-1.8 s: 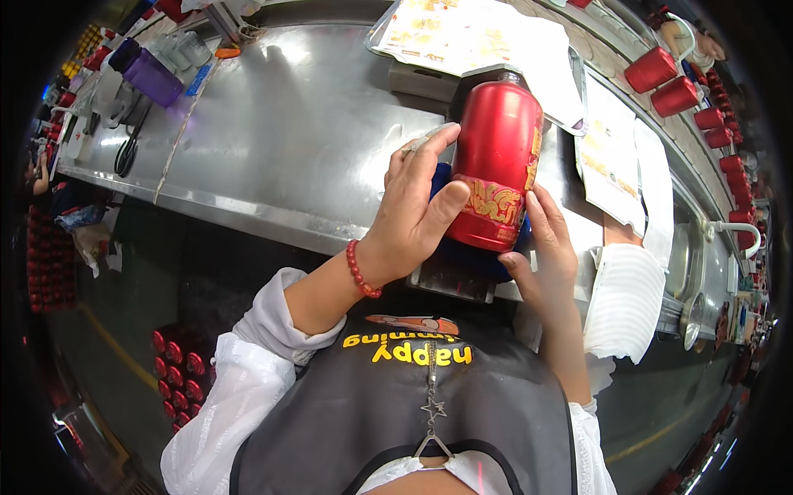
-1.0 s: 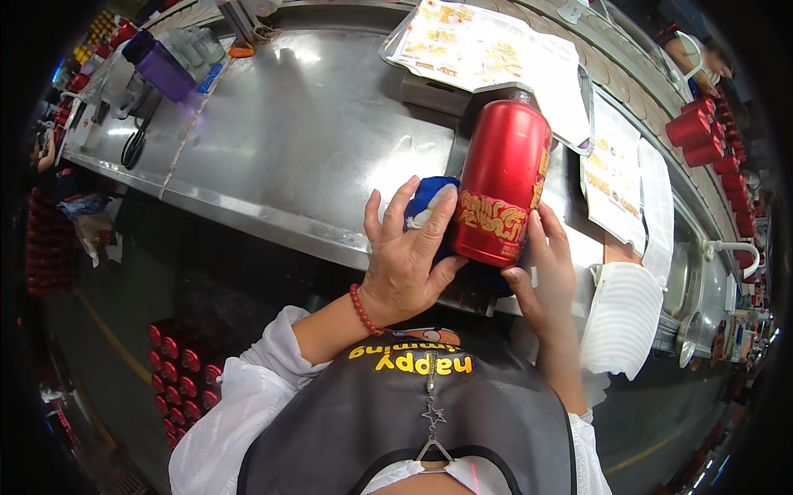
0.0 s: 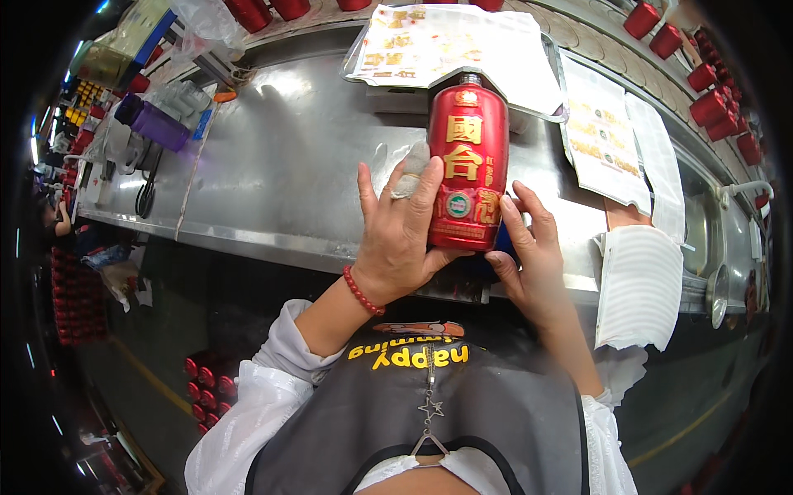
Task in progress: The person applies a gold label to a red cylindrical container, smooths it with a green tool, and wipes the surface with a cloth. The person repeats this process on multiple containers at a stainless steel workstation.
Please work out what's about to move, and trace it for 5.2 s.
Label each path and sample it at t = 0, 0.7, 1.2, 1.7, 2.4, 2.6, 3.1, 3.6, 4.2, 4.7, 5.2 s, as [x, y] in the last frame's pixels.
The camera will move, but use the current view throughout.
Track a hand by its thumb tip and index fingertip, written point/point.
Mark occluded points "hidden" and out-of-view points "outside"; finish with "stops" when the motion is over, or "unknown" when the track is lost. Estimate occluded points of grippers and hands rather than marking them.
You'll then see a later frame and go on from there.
dark green scraper: hidden [517, 201] [523, 220] [517, 249] [520, 246] [517, 247] [531, 232] [502, 212] [477, 255] [475, 255] [490, 201]
left hand: [472, 254]/[432, 158] [470, 252]/[429, 156] [455, 246]/[453, 173] [460, 245]/[483, 197] [469, 253]/[476, 197] [469, 252]/[480, 203] [469, 249]/[491, 230] [456, 243]/[418, 158] [464, 241]/[425, 154] [463, 242]/[415, 152] [474, 246]/[422, 144]
right hand: [485, 252]/[500, 197] [522, 182]/[525, 161] [529, 201]/[525, 191] [520, 232]/[514, 221] [523, 228]/[519, 219] [520, 229]/[515, 219] [540, 221]/[534, 214] [498, 211]/[506, 198] [479, 268]/[467, 243] [474, 270]/[478, 245] [489, 173]/[496, 159]

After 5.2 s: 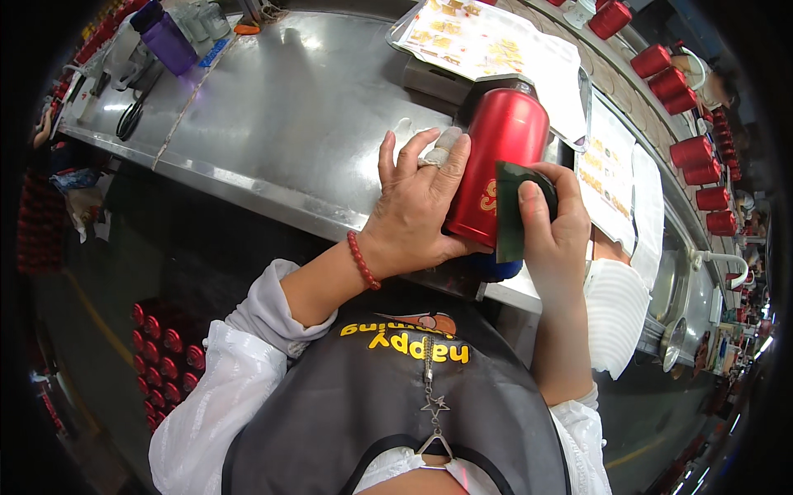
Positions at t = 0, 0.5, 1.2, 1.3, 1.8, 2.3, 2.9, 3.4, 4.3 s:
dark green scraper: [517, 208] [505, 210] [527, 259] [550, 263] hidden hidden hidden hidden hidden
wide white cover paper: [616, 314] [616, 314] [616, 314] [616, 314] [596, 315] [604, 325] [610, 329] [607, 329] [599, 409]
left hand: [481, 244]/[466, 135] [461, 244]/[451, 149] [451, 256]/[497, 248] [463, 249]/[503, 255] [572, 294]/[584, 274] [603, 281]/[596, 264] [601, 271]/[592, 268] [594, 261]/[584, 259] [579, 253]/[578, 241]
right hand: [526, 183]/[531, 172] [516, 193]/[522, 174] [538, 246]/[537, 232] [549, 262]/[552, 242] [620, 267]/[618, 255] [623, 277]/[625, 273] [621, 282]/[624, 270] [631, 307]/[635, 305] [633, 421]/[637, 419]

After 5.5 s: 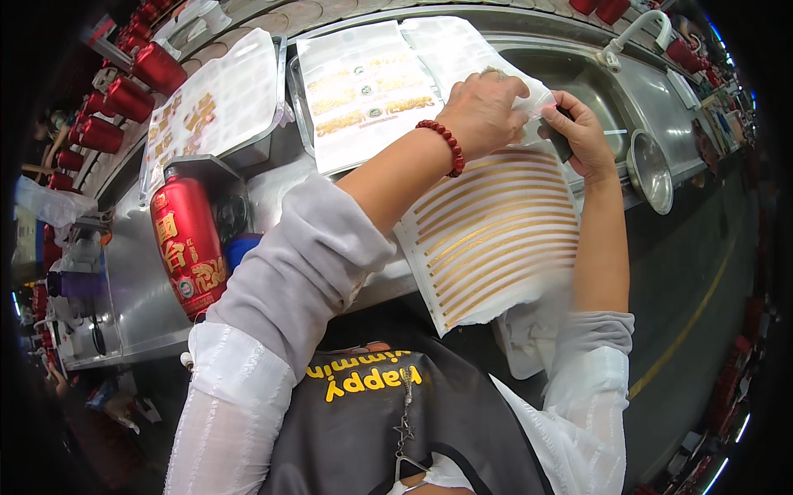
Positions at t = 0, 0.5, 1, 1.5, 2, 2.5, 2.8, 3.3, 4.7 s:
dark green scraper: [556, 141] [554, 138] [552, 138] [556, 140] [554, 139] [595, 131] [618, 128] [651, 124] hidden
long narrow white cover paper: [461, 56] [460, 56] [458, 55] [459, 55] [458, 54] [467, 11] outside [614, 50] hidden
left hand: [523, 115]/[519, 96] [531, 113]/[516, 93] [531, 110]/[518, 98] [528, 115]/[519, 96] [514, 85]/[510, 86] outside outside [169, 164]/[158, 114] [200, 345]/[193, 323]
right hand: [545, 108]/[538, 101] [543, 109]/[544, 107] [541, 105]/[540, 104] [536, 111]/[538, 107] [536, 107]/[534, 104] [498, 54]/[497, 18] outside [670, 98]/[643, 81] [458, 161]/[461, 154]

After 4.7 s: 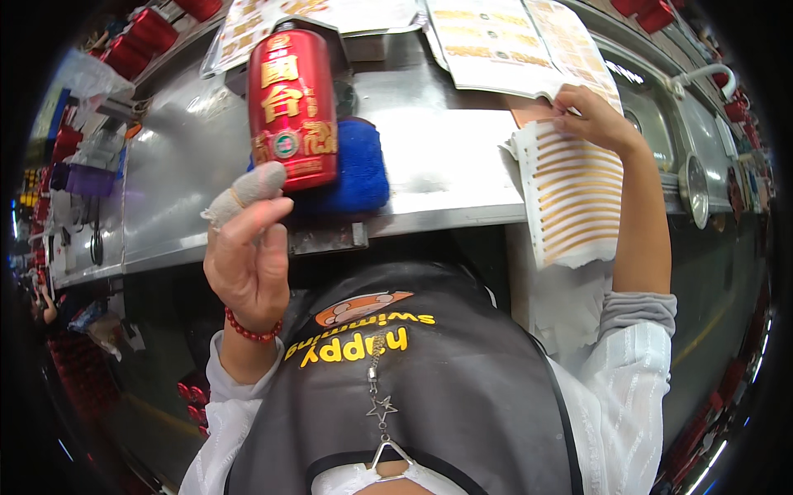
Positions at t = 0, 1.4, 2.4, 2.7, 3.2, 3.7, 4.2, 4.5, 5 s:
left hand: [273, 228]/[276, 194] [273, 188]/[275, 189] stops
right hand: [559, 121]/[562, 117] [330, 182]/[346, 171] [325, 170]/[350, 163] [333, 171]/[356, 162] [330, 171]/[355, 165] [331, 172]/[356, 164] [331, 174]/[357, 168] [335, 174]/[360, 169] [337, 175]/[364, 168]

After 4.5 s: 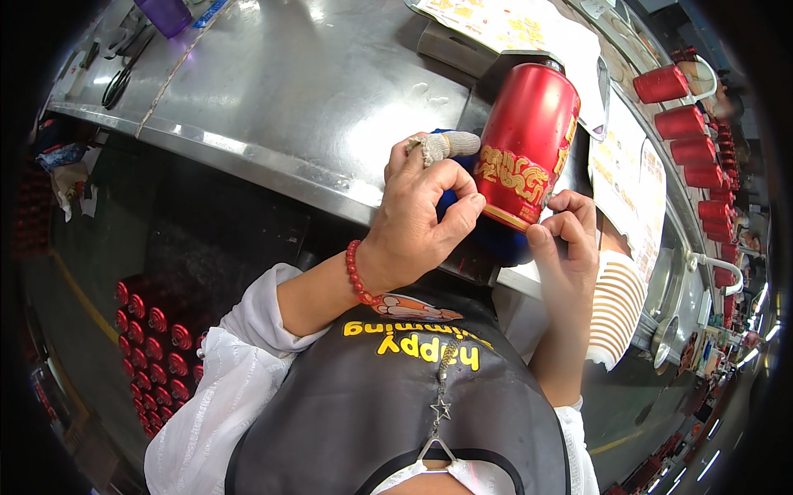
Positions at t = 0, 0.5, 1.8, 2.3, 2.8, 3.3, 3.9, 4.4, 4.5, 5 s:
thin gold decal strip: [504, 218] [502, 216] [523, 231] [525, 233] [525, 235] [515, 228] [512, 224] [510, 223] [517, 227] [517, 226]
left hand: [477, 204]/[465, 198] [468, 199]/[457, 193] [469, 246]/[491, 252] [477, 241]/[512, 243] [487, 238]/[510, 237] [464, 227]/[478, 245] [462, 227]/[482, 242] [456, 229]/[475, 242] [470, 231]/[493, 243] [468, 228]/[487, 245]
right hand: [525, 229]/[540, 237] [522, 229]/[539, 236] [545, 252]/[552, 255] [542, 246]/[546, 253] [538, 245]/[542, 250] [535, 239]/[541, 246] [530, 234]/[536, 238] stops

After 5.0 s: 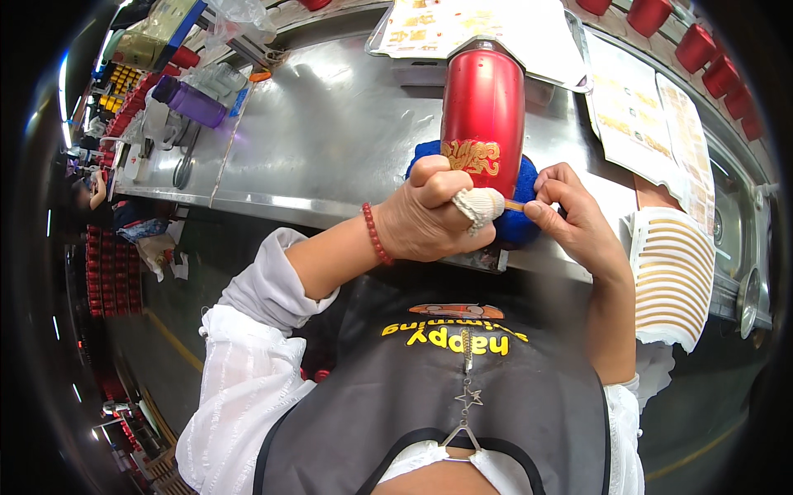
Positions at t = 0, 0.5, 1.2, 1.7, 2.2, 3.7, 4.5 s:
thin gold decal strip: [512, 205] [512, 205] [495, 203] stops
left hand: [466, 221]/[482, 231] [470, 220]/[484, 224] [494, 195]/[502, 142] [461, 198]/[432, 129] [481, 195]/[433, 128] [477, 194]/[434, 125] [446, 216]/[457, 181]
right hand: [525, 210]/[541, 213] [521, 211]/[537, 211] [515, 211]/[532, 209] [515, 215]/[531, 212] stops

